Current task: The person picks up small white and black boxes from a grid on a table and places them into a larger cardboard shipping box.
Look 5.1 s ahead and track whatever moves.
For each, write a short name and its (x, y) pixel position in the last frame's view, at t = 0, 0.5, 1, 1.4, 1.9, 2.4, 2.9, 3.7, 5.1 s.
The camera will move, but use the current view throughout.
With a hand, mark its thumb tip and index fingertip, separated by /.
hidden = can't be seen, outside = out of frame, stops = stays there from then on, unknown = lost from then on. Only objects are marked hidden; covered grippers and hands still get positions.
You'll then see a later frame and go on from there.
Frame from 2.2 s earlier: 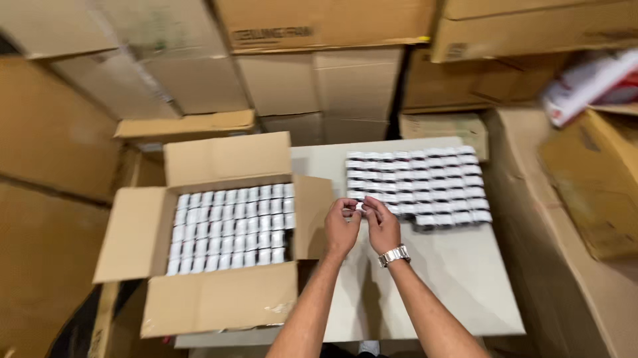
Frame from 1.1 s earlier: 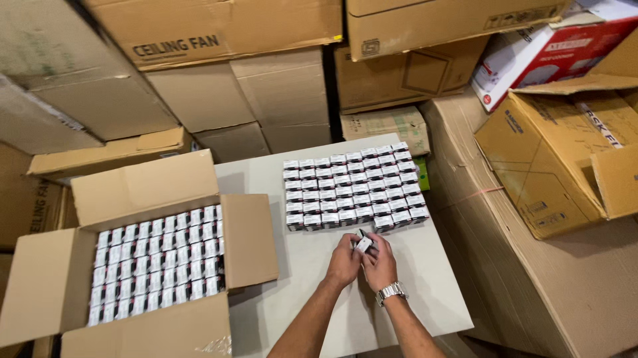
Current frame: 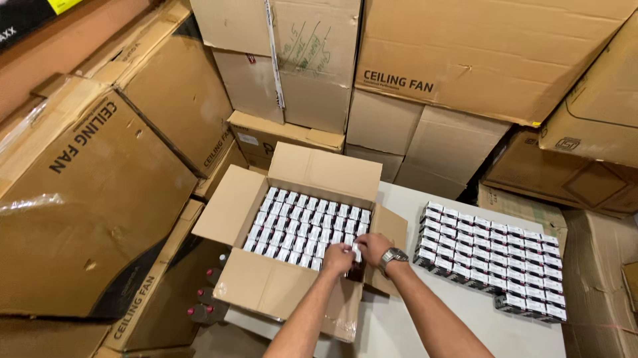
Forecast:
small white and black box: (515, 303) (515, 303) (515, 303) (515, 303) (513, 307) (507, 312) (480, 293) (349, 262) (355, 280)
left hand: (355, 254)/(354, 251) (348, 259)/(352, 255) (356, 242)/(357, 244) (438, 255)/(438, 247) (527, 314)/(527, 302) (523, 312)/(522, 306) (496, 295)/(494, 289) (355, 263)/(348, 260) (349, 270)/(348, 270)
right hand: (359, 245)/(354, 244) (360, 250)/(355, 254) (371, 243)/(362, 231) (446, 258)/(443, 245) (532, 318)/(545, 308) (532, 323)/(541, 313) (502, 299)/(501, 289) (355, 253)/(352, 252) (371, 257)/(362, 251)

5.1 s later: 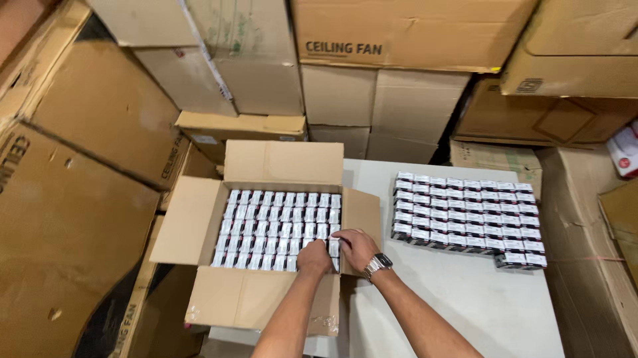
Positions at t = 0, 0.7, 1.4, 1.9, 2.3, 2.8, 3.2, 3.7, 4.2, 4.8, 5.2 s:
small white and black box: (514, 260) (514, 260) (504, 271) (428, 245) (329, 202) (333, 190) (334, 189) (334, 195) stops
small white and black box: (536, 261) (536, 261) (536, 261) (536, 261) (536, 261) (536, 261) (536, 261) (536, 261) (536, 261) (533, 262) (525, 271)
left hand: (322, 257)/(322, 258) (512, 262)/(513, 253) (507, 274)/(506, 262) (430, 249)/(428, 238) (328, 205)/(325, 194) (328, 192)/(327, 182) (333, 188)/(330, 186) (372, 199)/(369, 190) (511, 251)/(508, 243) (537, 274)/(537, 254) (532, 280)/(529, 265)
right hand: (342, 240)/(332, 236) (508, 263)/(512, 249) (508, 274)/(520, 263) (438, 247)/(436, 239) (332, 197)/(327, 193) (335, 185)/(329, 181) (338, 193)/(332, 185) (374, 206)/(373, 189) (509, 253)/(512, 239) (540, 276)/(553, 262) (535, 279)/(545, 267)

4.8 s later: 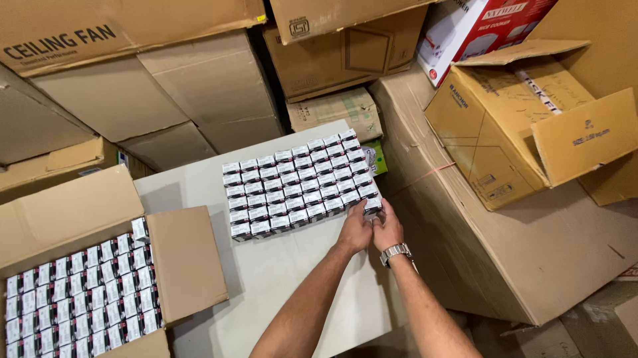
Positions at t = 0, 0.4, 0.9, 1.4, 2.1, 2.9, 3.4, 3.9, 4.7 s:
small white and black box: (373, 205) (359, 222) (173, 256) (142, 245) (145, 250) stops
small white and black box: (240, 232) (240, 232) (240, 232) (240, 232) (240, 232) (243, 240) (183, 248) (139, 277) (150, 270)
left hand: (366, 222)/(365, 200) (356, 234)/(353, 218) (164, 275)/(149, 261) (133, 256)/(140, 252) (188, 238)/(189, 232) (225, 257)/(216, 235) (177, 277)/(163, 255) (137, 300)/(143, 295) (133, 279)/(126, 264)
right hand: (375, 219)/(383, 199) (361, 231)/(365, 214) (165, 271)/(152, 254) (130, 253)/(124, 241) (226, 249)/(224, 233) (247, 249)/(244, 232) (172, 261)/(168, 250) (119, 287)/(113, 277) (185, 262)/(184, 251)

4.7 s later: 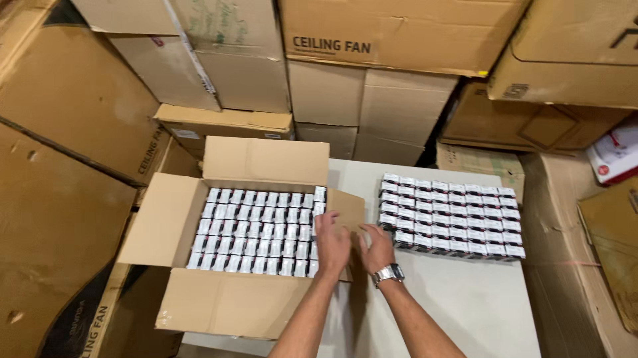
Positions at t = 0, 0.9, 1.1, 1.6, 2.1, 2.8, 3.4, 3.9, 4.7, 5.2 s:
small white and black box: (404, 239) (401, 244) (399, 246) (323, 230) (309, 245) (317, 248) stops
small white and black box: (423, 243) (423, 243) (423, 243) (423, 243) (423, 243) (423, 243) (423, 248) (412, 254) (298, 256) (310, 260)
left hand: (342, 229)/(338, 215) (398, 246)/(401, 236) (397, 250)/(397, 243) (320, 239)/(317, 230) (309, 249)/(305, 243) (373, 232)/(366, 222) (423, 254)/(423, 239) (411, 263)/(409, 250) (293, 264)/(294, 270) (308, 269)/(307, 273)
right hand: (359, 234)/(359, 225) (407, 252)/(412, 241) (404, 250)/(409, 243) (323, 231)/(322, 221) (308, 240)/(305, 238) (396, 248)/(404, 236) (424, 264)/(437, 251) (419, 265)/(427, 252) (294, 253)/(294, 248) (307, 254)/(306, 250)

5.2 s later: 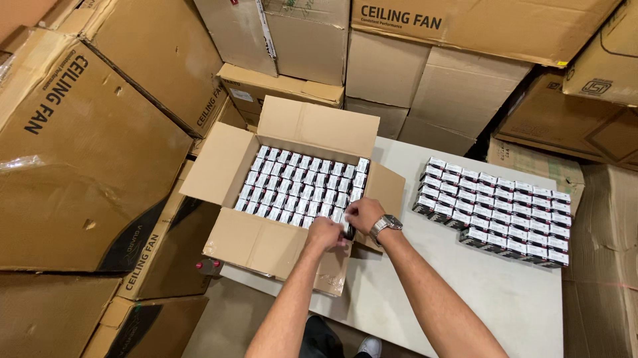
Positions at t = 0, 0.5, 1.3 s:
left hand: (345, 229)/(343, 234) (346, 226)/(340, 224) (481, 249)/(470, 230)
right hand: (346, 217)/(345, 213) (364, 224)/(367, 221) (471, 254)/(488, 243)

